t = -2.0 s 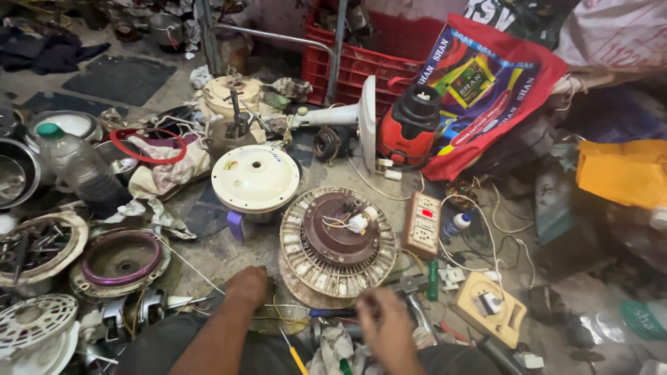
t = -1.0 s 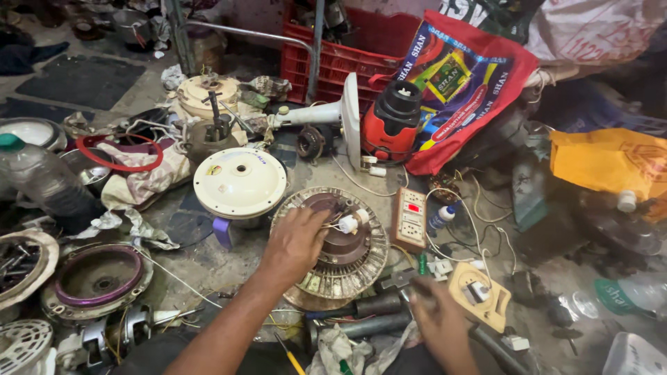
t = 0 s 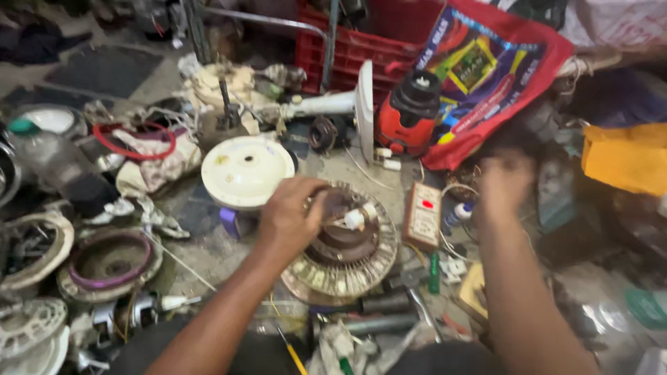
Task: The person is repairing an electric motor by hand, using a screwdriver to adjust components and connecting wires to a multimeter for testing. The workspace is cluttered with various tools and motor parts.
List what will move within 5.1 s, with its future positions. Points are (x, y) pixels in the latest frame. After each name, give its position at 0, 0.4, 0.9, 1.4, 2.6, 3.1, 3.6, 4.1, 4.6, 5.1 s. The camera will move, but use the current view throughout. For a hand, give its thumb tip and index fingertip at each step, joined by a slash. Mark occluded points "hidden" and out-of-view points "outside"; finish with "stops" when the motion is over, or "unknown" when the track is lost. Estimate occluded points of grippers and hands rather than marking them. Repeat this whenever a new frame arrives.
white capacitors with thin motor wires: (355, 219) (337, 220) (344, 222) (347, 217) (343, 217) (354, 219) (354, 219) (350, 213) (358, 212) (356, 216)
left hand: (326, 194)/(327, 185) (325, 219)/(316, 215) (324, 235)/(319, 229) (316, 245)/(318, 235) (300, 260)/(302, 234) (300, 329)/(300, 306) (312, 304)/(308, 283) (312, 239)/(317, 221) (336, 234)/(341, 222) (330, 232)/(328, 221)
right hand: (485, 162)/(488, 154) (337, 233)/(351, 205) (339, 242)/(359, 213) (357, 245)/(367, 220) (393, 243)/(385, 252) (404, 268)/(393, 268) (402, 274)/(393, 260) (349, 247)/(348, 225) (351, 232)/(357, 226) (370, 229)/(359, 231)

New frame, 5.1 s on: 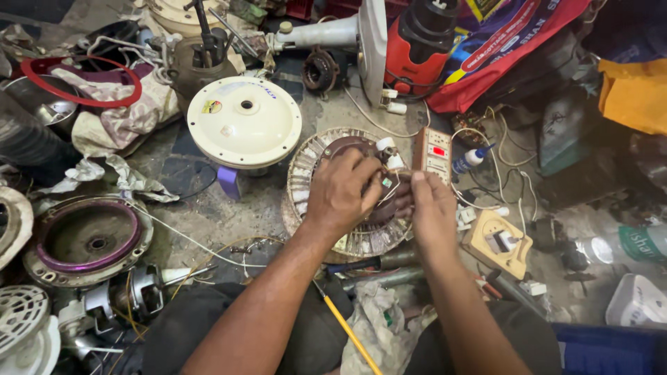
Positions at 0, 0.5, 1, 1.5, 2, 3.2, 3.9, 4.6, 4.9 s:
left hand: (378, 179)/(377, 167) (389, 187)/(386, 176) (391, 181)/(391, 171) (384, 172)/(382, 166) (388, 179)/(389, 171) (390, 190)/(398, 183) stops
right hand: (417, 174)/(402, 178) (402, 190)/(407, 193) (420, 188)/(407, 193) (415, 196)/(407, 199) (399, 184)/(398, 177) (402, 205)/(413, 185) (400, 199)/(396, 201) (403, 203)/(401, 200) (402, 207)/(408, 201)

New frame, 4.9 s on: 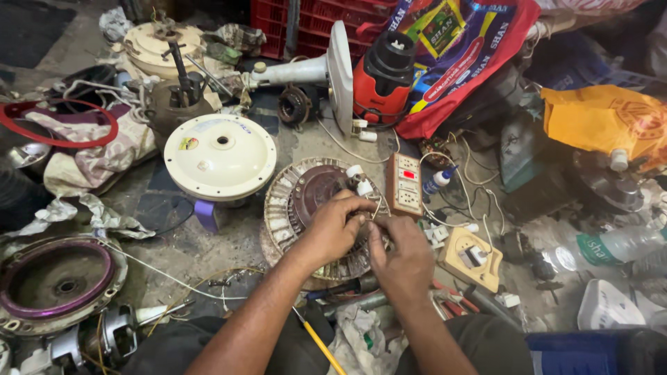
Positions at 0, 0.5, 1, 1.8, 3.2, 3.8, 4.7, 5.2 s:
left hand: (363, 218)/(372, 206) (363, 218)/(373, 206) (362, 219)/(372, 207) (363, 218)/(372, 205) (337, 229)/(335, 220) (335, 211)/(339, 195) (329, 186)/(331, 178) (340, 205)/(343, 181)
right hand: (375, 230)/(380, 224) (378, 230)/(383, 223) (376, 229)/(380, 223) (373, 236)/(383, 225) (367, 224)/(364, 225) (364, 209)/(364, 196) (375, 202)/(380, 191) (378, 217)/(374, 215)

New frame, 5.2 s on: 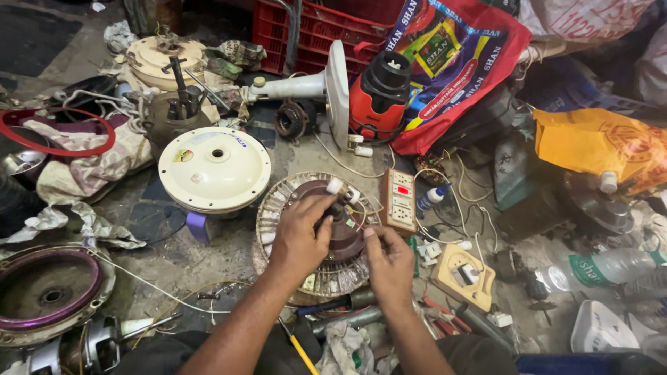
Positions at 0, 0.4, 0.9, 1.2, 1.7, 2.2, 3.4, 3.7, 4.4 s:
white capacitors with thin motor wires: (347, 193) (346, 192) (344, 194) (344, 194) (343, 194) (343, 193) (345, 196) (351, 206) (351, 205)
left hand: (330, 220)/(333, 197) (340, 241)/(355, 229) (338, 236)/(351, 224) (342, 234)/(353, 225) (343, 237)/(352, 229) (355, 228)/(356, 213) (346, 235)/(348, 230) (345, 242)/(346, 241) (344, 242)/(351, 236)
right hand: (368, 233)/(365, 231) (363, 245)/(359, 245) (372, 233)/(369, 232) (366, 239)/(362, 244) (364, 243)/(363, 239) (368, 233)/(366, 232) (366, 238)/(363, 238) (368, 234)/(365, 238) (363, 238)/(359, 245)

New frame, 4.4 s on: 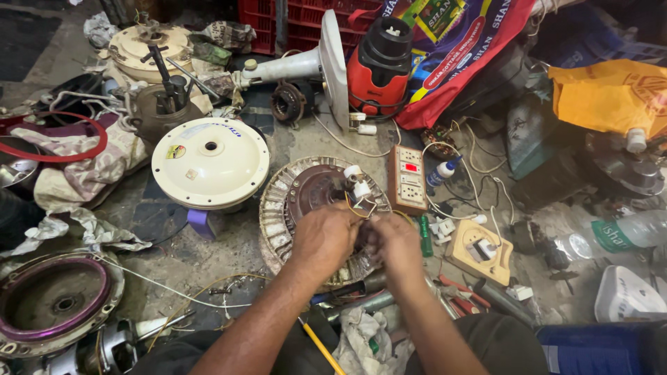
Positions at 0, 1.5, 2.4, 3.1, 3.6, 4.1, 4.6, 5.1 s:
red-handled scissors: (461, 305) (461, 305) (461, 305) (461, 305) (481, 318) (511, 334) (411, 311) (366, 293)
left hand: (354, 226)/(361, 219) (356, 226)/(364, 219) (356, 228)/(362, 220) (360, 240)/(376, 221) (363, 239)/(365, 228) (359, 236)/(363, 222) (367, 228)/(364, 219) (365, 230)/(361, 224)
right hand: (375, 220)/(371, 227) (378, 213)/(376, 217) (374, 225)/(373, 234) (464, 321)/(459, 319) (493, 345)/(493, 336) (516, 345)/(520, 343) (411, 322)/(397, 313) (353, 312)/(343, 327)

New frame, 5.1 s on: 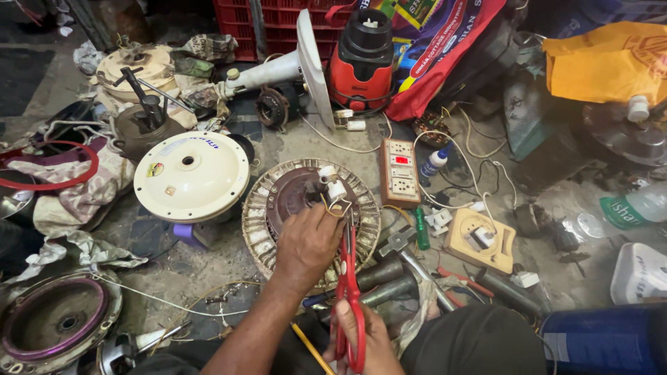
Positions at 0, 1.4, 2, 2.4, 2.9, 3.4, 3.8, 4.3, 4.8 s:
red-handled scissors: (349, 286) (382, 301) stops
white capacitors with thin motor wires: (335, 187) (331, 176) (327, 175) (327, 174) (327, 174) (327, 174) (330, 173) (327, 174) (334, 173)
left hand: (343, 223)/(338, 218) (318, 204)/(309, 182) (339, 219)/(339, 200) (334, 217)/(331, 208) (343, 208)/(340, 194) (338, 196)/(331, 185) (328, 214)/(333, 205) (338, 213)/(336, 201) (340, 196)/(333, 193)
right hand: (343, 306)/(335, 321) (342, 217)/(345, 211) (353, 200)/(349, 210) (358, 200)/(361, 187) (363, 194)/(363, 186) (359, 201)/(357, 191) (365, 192)/(358, 194) (356, 200)/(358, 207) (355, 199)/(352, 200)

